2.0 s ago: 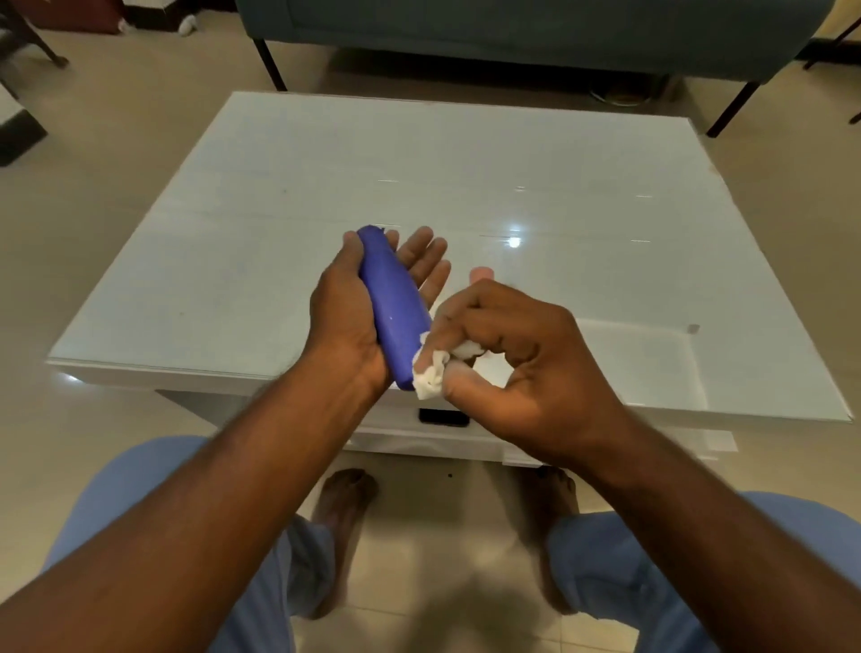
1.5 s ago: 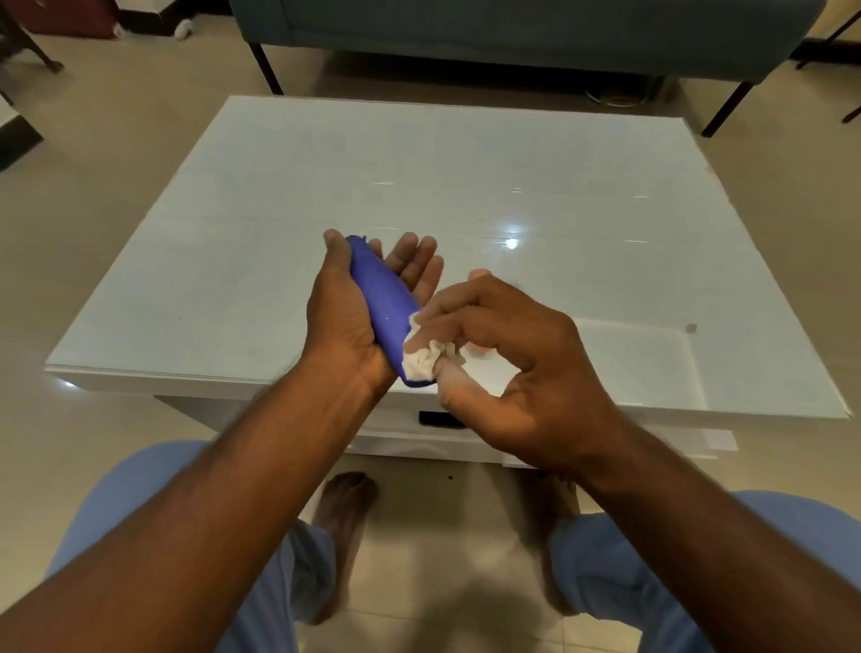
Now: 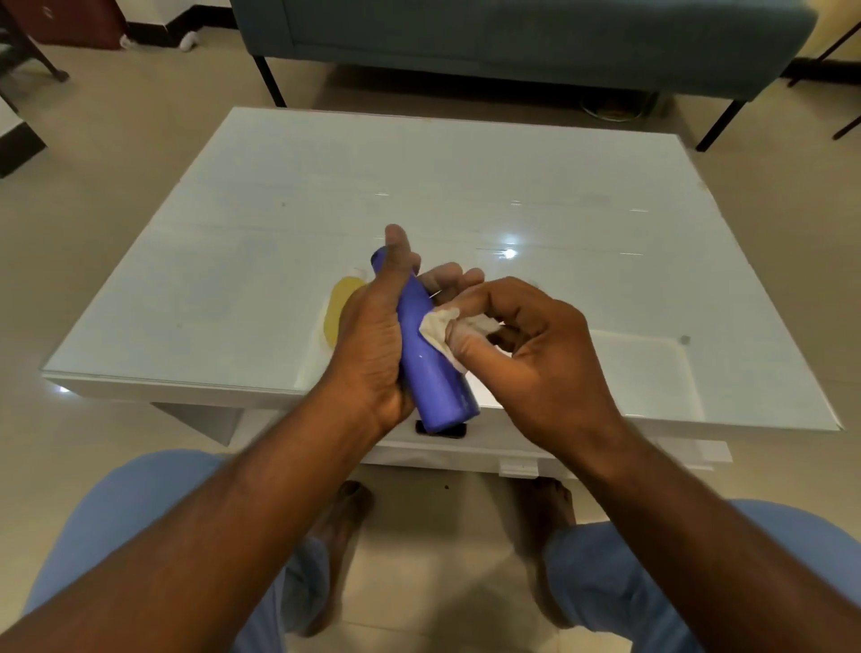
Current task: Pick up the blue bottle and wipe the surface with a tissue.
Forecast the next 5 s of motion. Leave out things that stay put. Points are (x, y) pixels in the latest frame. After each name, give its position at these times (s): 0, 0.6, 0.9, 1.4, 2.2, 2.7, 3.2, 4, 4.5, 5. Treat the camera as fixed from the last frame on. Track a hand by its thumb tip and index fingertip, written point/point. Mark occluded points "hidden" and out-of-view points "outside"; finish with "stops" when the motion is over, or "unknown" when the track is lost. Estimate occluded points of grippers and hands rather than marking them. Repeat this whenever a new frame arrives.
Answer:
blue lotion bottle: (424, 347) (402, 327) (443, 369) (449, 382) (417, 350) (371, 302) (389, 283) (391, 315) (397, 324) (436, 368)
crumpled white tissue: (448, 331) (449, 349) (463, 310) (449, 319) (450, 354) (417, 380) (440, 318) (467, 346) (431, 369) (449, 336)
left hand: (398, 237)/(444, 262) (373, 234)/(420, 242) (400, 255)/(447, 280) (427, 255)/(474, 300) (362, 243)/(439, 277) (277, 245)/(348, 241) (300, 251)/(342, 258) (310, 215)/(370, 245) (341, 205)/(399, 252) (405, 224)/(440, 273)
right hand: (442, 333)/(447, 326) (445, 340)/(450, 340) (465, 303)/(459, 301) (446, 316)/(448, 302) (442, 350)/(449, 349) (429, 370)/(432, 358) (455, 307)/(462, 298) (472, 337)/(478, 334) (429, 365)/(436, 365) (452, 343)/(451, 327)

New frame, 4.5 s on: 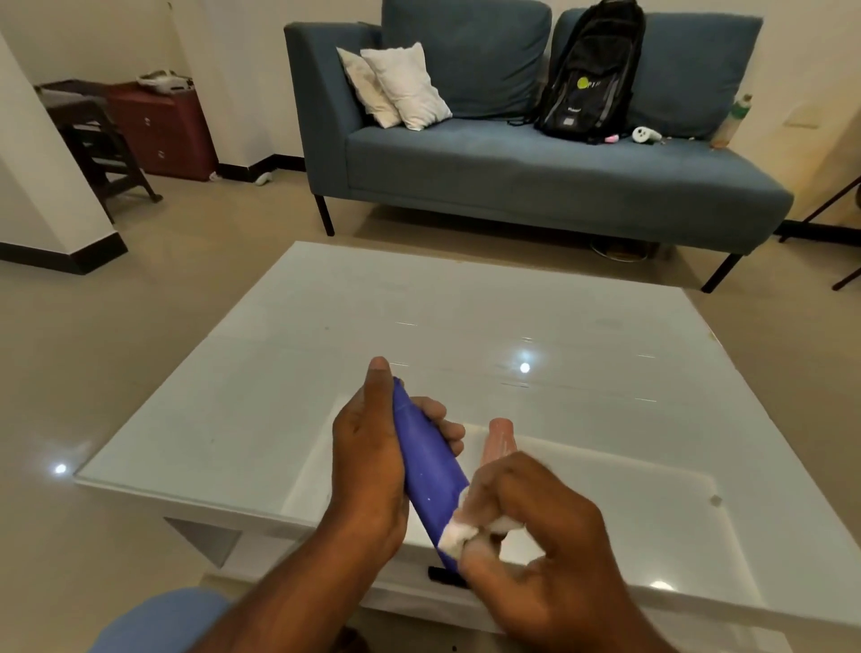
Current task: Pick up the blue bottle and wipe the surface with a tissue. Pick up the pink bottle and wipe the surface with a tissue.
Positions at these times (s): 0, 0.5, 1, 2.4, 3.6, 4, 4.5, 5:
blue lotion bottle: (429, 474) (467, 530) (458, 557) (453, 465) hidden (471, 463) stops
small pink bottle: (499, 444) (499, 444) (499, 444) hidden (507, 468) (521, 437) (514, 458) (506, 435)
crumpled white tissue: (463, 533) (482, 500) (468, 510) (466, 501) (626, 415) (575, 431) (524, 439) (527, 434)
left hand: (391, 363)/(437, 405) (448, 391)/(475, 433) (448, 414)/(510, 468) (468, 438)/(487, 450) (532, 518)/(510, 415) (552, 491)/(517, 374) (557, 520)/(500, 410) (546, 489)/(496, 394)
right hand: (460, 527)/(468, 531) (485, 507)/(485, 491) (476, 514)/(474, 505) (471, 501)/(459, 480) (626, 415)/(633, 399) (588, 425)/(582, 423) (533, 439)/(518, 431) (539, 442)/(519, 415)

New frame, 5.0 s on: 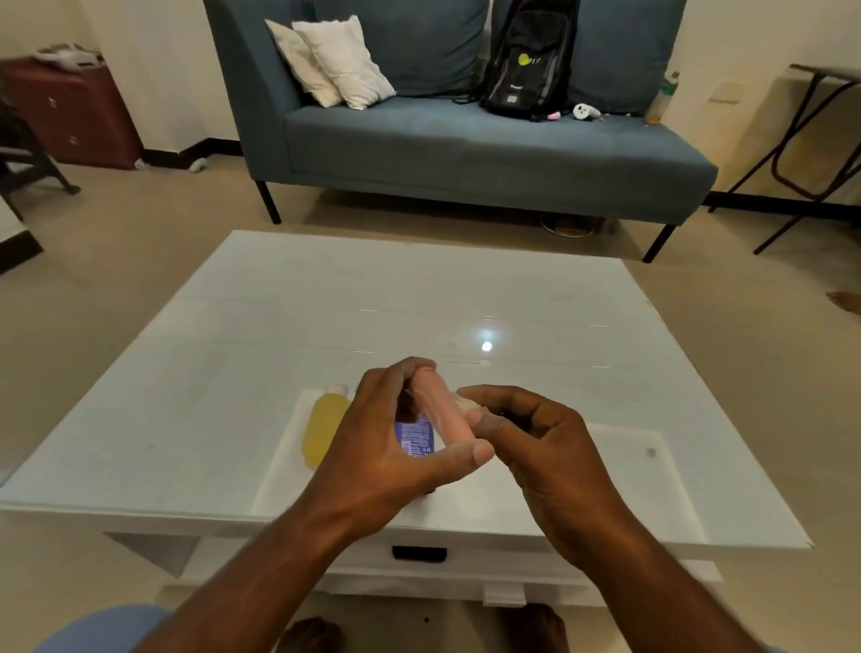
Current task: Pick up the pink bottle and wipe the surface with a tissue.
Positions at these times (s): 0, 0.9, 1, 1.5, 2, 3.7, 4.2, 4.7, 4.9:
small pink bottle: (443, 408) (469, 435) (451, 415) (454, 415) (457, 436) hidden hidden (486, 405) (476, 413)
crumpled white tissue: (467, 405) (475, 404) (468, 420) (476, 405) (460, 391) hidden hidden (461, 413) (448, 416)
left hand: (483, 456)/(435, 369) (501, 486)/(459, 378) (491, 470)/(445, 362) (485, 470)/(433, 351) (498, 499)/(440, 351) unknown
right hand: (477, 411)/(460, 389) (494, 406)/(476, 408) (497, 418)/(474, 416) (491, 408)/(462, 378) (470, 405)/(453, 388) unknown

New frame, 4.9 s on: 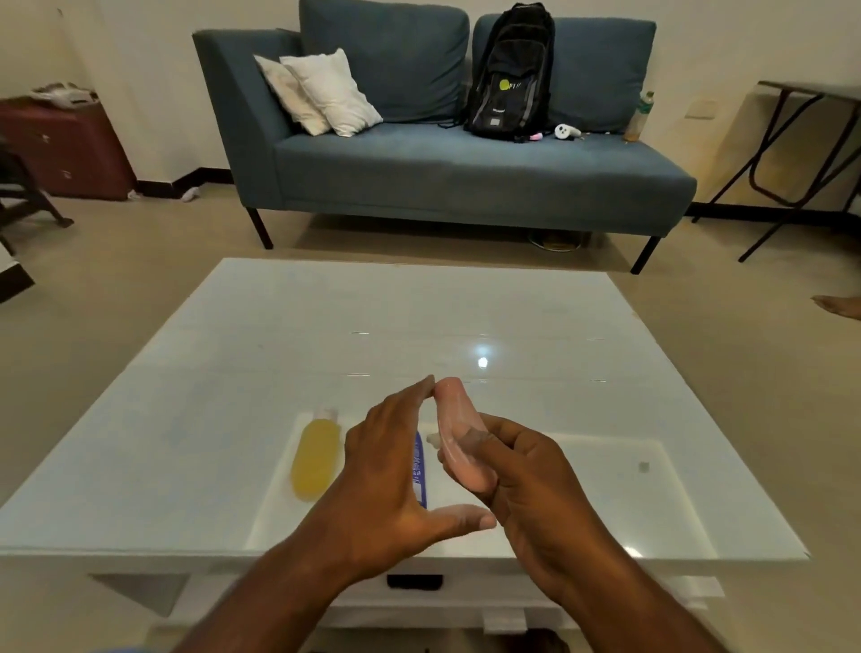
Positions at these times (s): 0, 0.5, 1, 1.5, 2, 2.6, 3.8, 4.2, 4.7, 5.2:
small pink bottle: (463, 436) (425, 422) (451, 459) (438, 431) (456, 461) (423, 422) (412, 418) (428, 433) (426, 429) (441, 438)
crumpled white tissue: (435, 440) (432, 427) (445, 394) (442, 460) (431, 419) (452, 391) (431, 397) (451, 408) (459, 418) (476, 453)
left hand: (497, 527)/(440, 382) (469, 493)/(418, 371) (488, 527)/(437, 376) (471, 502)/(416, 365) (483, 522)/(426, 368) (452, 465)/(405, 354) (418, 423)/(441, 380) (455, 472)/(431, 378) (448, 474)/(441, 396) (447, 481)/(456, 414)
right hand: (464, 425)/(457, 419) (444, 458)/(434, 432) (469, 435)/(444, 397) (501, 428)/(445, 438) (492, 417)/(430, 412) (508, 417)/(449, 384) (457, 472)/(445, 395) (449, 460)/(454, 401) (443, 461)/(458, 404) (432, 468)/(455, 396)

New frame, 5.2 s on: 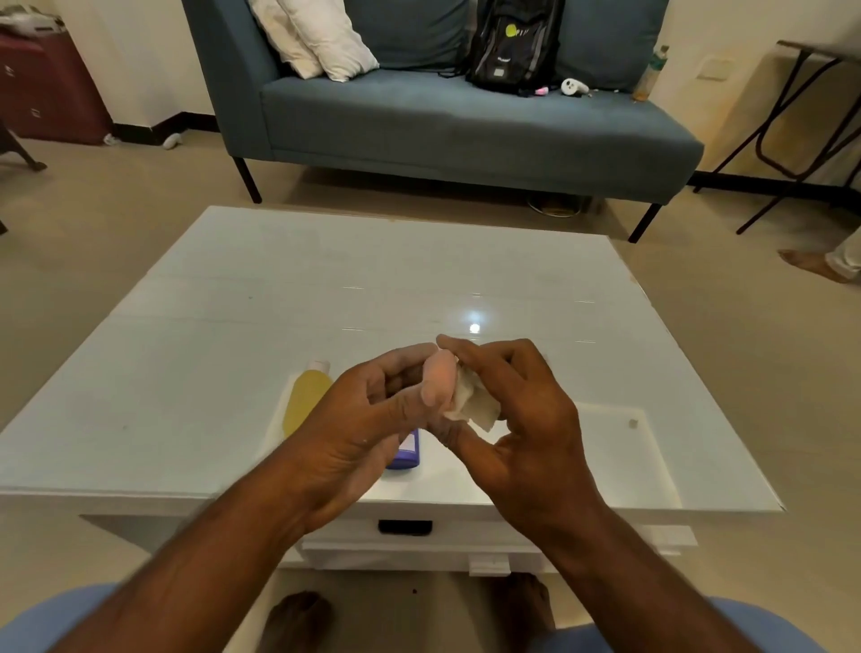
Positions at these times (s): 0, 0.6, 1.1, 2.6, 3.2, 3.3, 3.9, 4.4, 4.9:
small pink bottle: (439, 378) (453, 401) (461, 410) (438, 405) (445, 381) (440, 381) (451, 410) (449, 408) (432, 397)
crumpled white tissue: (472, 399) (482, 382) (458, 374) (447, 403) (479, 353) (471, 359) (465, 379) (469, 372) (460, 391)
left hand: (445, 416)/(453, 358) (478, 438)/(464, 361) (484, 441)/(466, 359) (468, 440)/(417, 305) (469, 417)/(419, 310) (467, 415)/(421, 312) (484, 468)/(434, 325) (481, 482)/(442, 330) (437, 385)/(432, 340)
right hand: (427, 412)/(452, 342) (493, 376)/(469, 363) (498, 382)/(458, 367) (563, 390)/(456, 384) (493, 358)/(489, 332) (484, 370)/(478, 348) (488, 374)/(465, 366) (475, 376)/(462, 364) (433, 419)/(443, 378)

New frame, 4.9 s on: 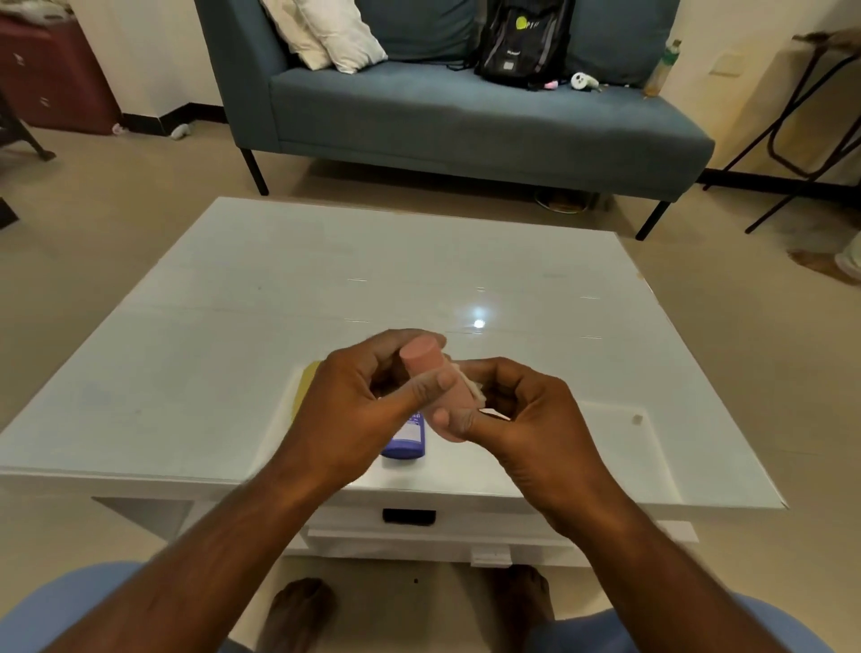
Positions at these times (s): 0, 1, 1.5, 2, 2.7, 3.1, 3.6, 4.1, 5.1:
small pink bottle: (440, 388) (419, 414) (429, 413) (425, 410) (437, 419) (434, 420) (430, 410) (430, 402) (426, 404)
crumpled white tissue: (467, 382) (440, 398) (472, 411) (453, 400) (455, 397) (449, 397) (460, 400) (468, 361) (442, 387)
left hand: (446, 376)/(440, 332) (445, 413)/(422, 414) (455, 424)/(428, 420) (453, 413)/(422, 413) (477, 433)/(437, 407) (465, 431)/(438, 391) (465, 419)/(435, 399) (462, 413)/(429, 381) (450, 410)/(425, 384)
right hand: (440, 409)/(451, 369) (453, 402)/(451, 393) (448, 402)/(438, 391) (455, 398)/(436, 376) (464, 380)/(455, 370) (455, 396)/(449, 386) (476, 391)/(453, 386) (469, 374)/(466, 348) (452, 398)/(443, 360)

